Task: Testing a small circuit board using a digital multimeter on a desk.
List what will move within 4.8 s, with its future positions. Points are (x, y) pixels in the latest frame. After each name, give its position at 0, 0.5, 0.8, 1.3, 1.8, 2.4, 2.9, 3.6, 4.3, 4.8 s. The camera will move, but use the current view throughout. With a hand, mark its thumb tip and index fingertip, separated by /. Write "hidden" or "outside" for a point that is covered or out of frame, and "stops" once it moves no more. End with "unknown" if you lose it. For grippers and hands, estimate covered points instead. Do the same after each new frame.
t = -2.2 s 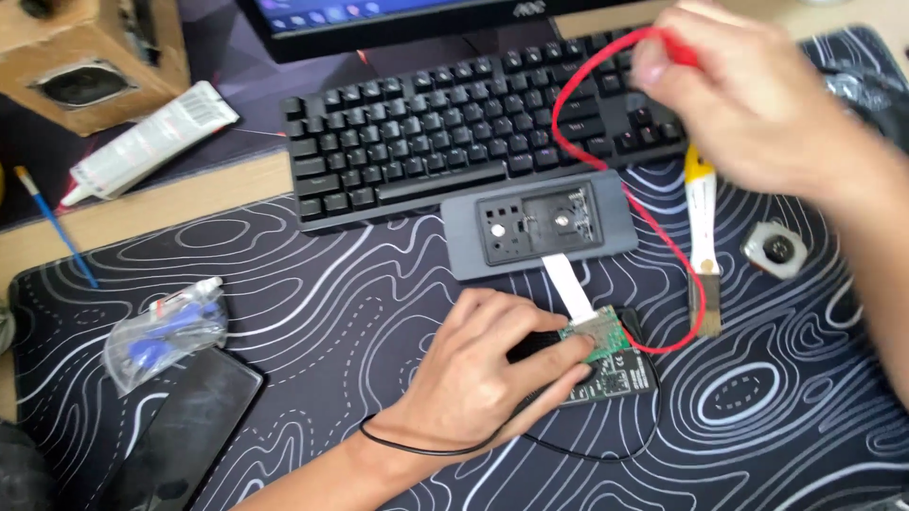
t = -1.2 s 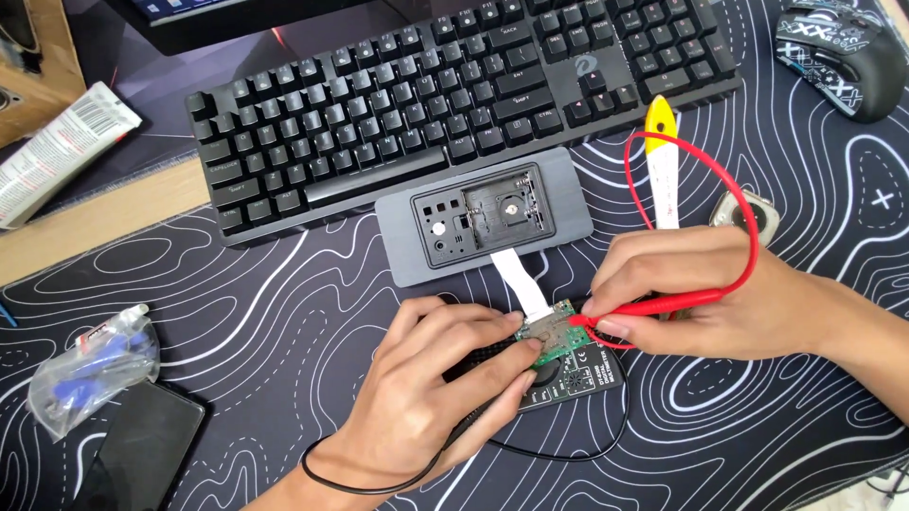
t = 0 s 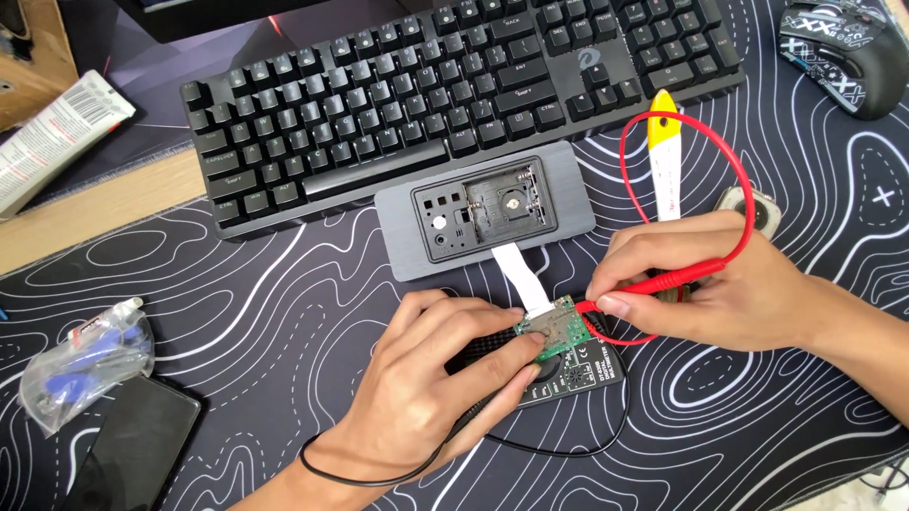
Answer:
red multimeter probe: (653, 285) (570, 28) (417, 60) (318, 132) (294, 149) (362, 108) (369, 30) (363, 103) (446, 27) (397, 113)
right hand: (608, 309)/(589, 303) (507, 20)/(505, 75) (428, 68)/(400, 66) (344, 139)/(315, 145) (321, 151)/(289, 153) (370, 120)/(341, 141) (385, 51)/(354, 67) (361, 113)/(334, 133) (446, 40)/(423, 61) (401, 118)/(383, 136)

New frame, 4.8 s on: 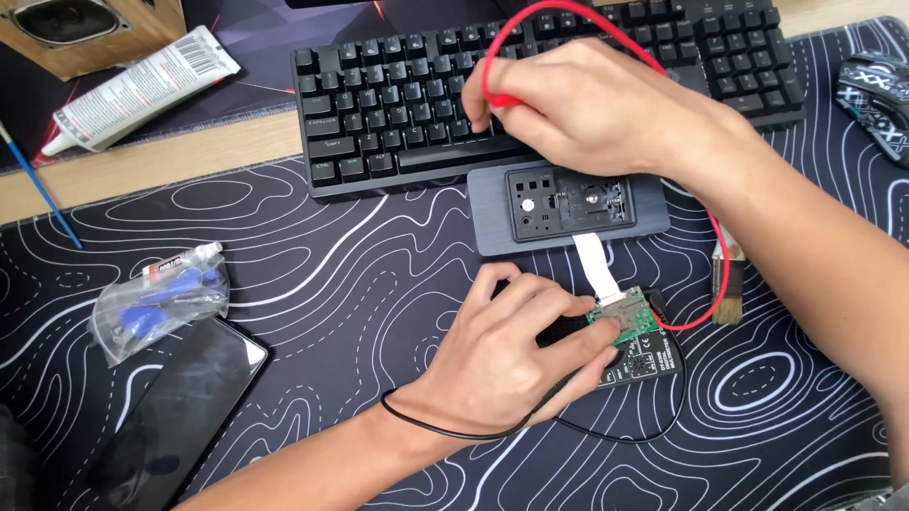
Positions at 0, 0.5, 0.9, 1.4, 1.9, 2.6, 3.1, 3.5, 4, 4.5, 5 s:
red multimeter probe: (504, 101) (521, 71) (545, 102) (611, 33) (628, 34) (663, 47) (644, 40) stops
black multimeter probe: (557, 332) (555, 334) (556, 333) (558, 332) (559, 335) (568, 343) (573, 365) (567, 361) (565, 367) stops
left hand: (609, 343)/(610, 330) (609, 345)/(607, 332) (609, 348)/(609, 331) (611, 346)/(614, 332) (616, 348)/(616, 330) (625, 351)/(621, 329) (634, 355)/(628, 328) (615, 344)/(620, 324) (618, 350)/(634, 329) stops
right hand: (509, 106)/(485, 122) (523, 82)/(497, 87) (536, 114)/(504, 124) (622, 43)/(637, 43) (639, 43)/(621, 47) (665, 53)/(636, 56) (653, 47)/(624, 43) (655, 53)/(622, 43) (650, 50)/(622, 44) stops

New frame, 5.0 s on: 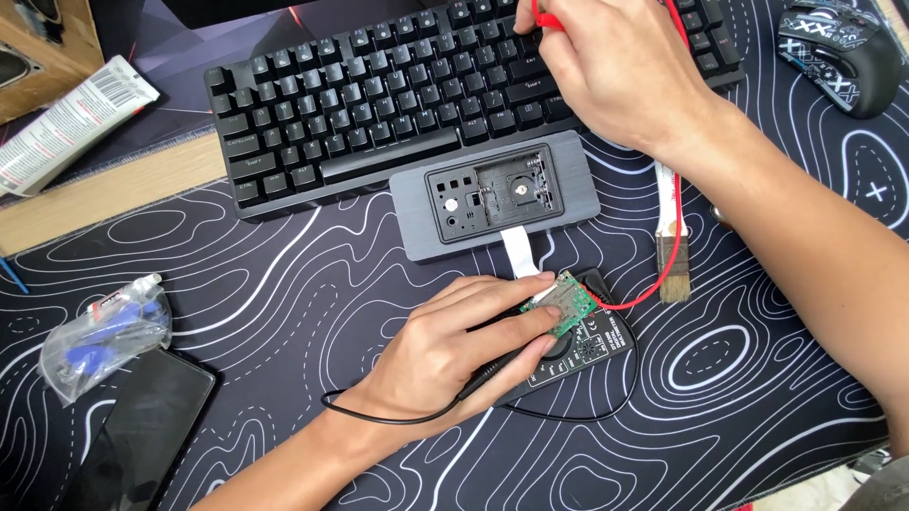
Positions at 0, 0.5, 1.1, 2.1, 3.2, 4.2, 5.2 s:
red multimeter probe: (550, 21) (551, 18) (552, 15) (420, 108) (458, 46) (406, 118) (493, 49)

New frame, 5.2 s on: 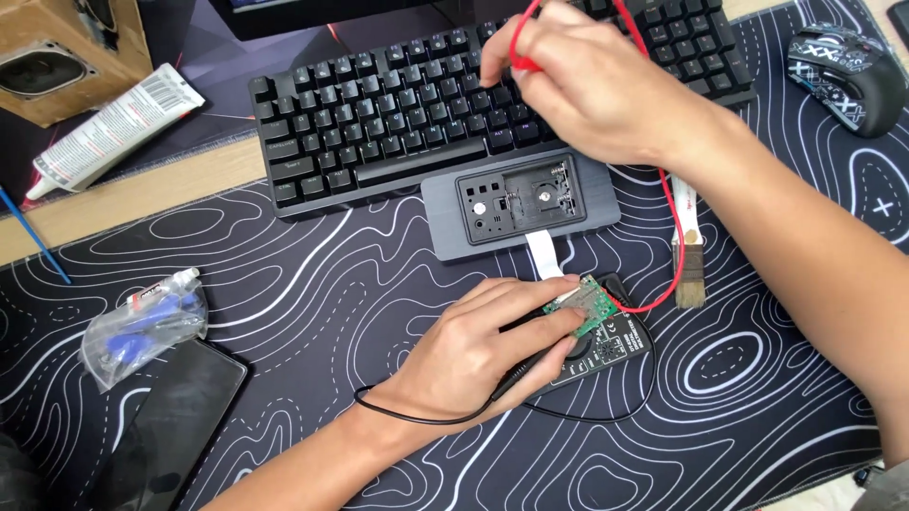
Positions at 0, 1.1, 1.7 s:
red multimeter probe: (525, 64) (624, 35) (768, 260)
small green circuit board: (582, 305) (581, 303) (599, 275)
black multimeter probe: (518, 372) (514, 369) (529, 333)
left hand: (570, 341)/(580, 322) (566, 336)/(582, 316) (576, 313)/(596, 286)
right hand: (531, 71)/(495, 76) (608, 53)/(567, 46) (873, 311)/(882, 238)

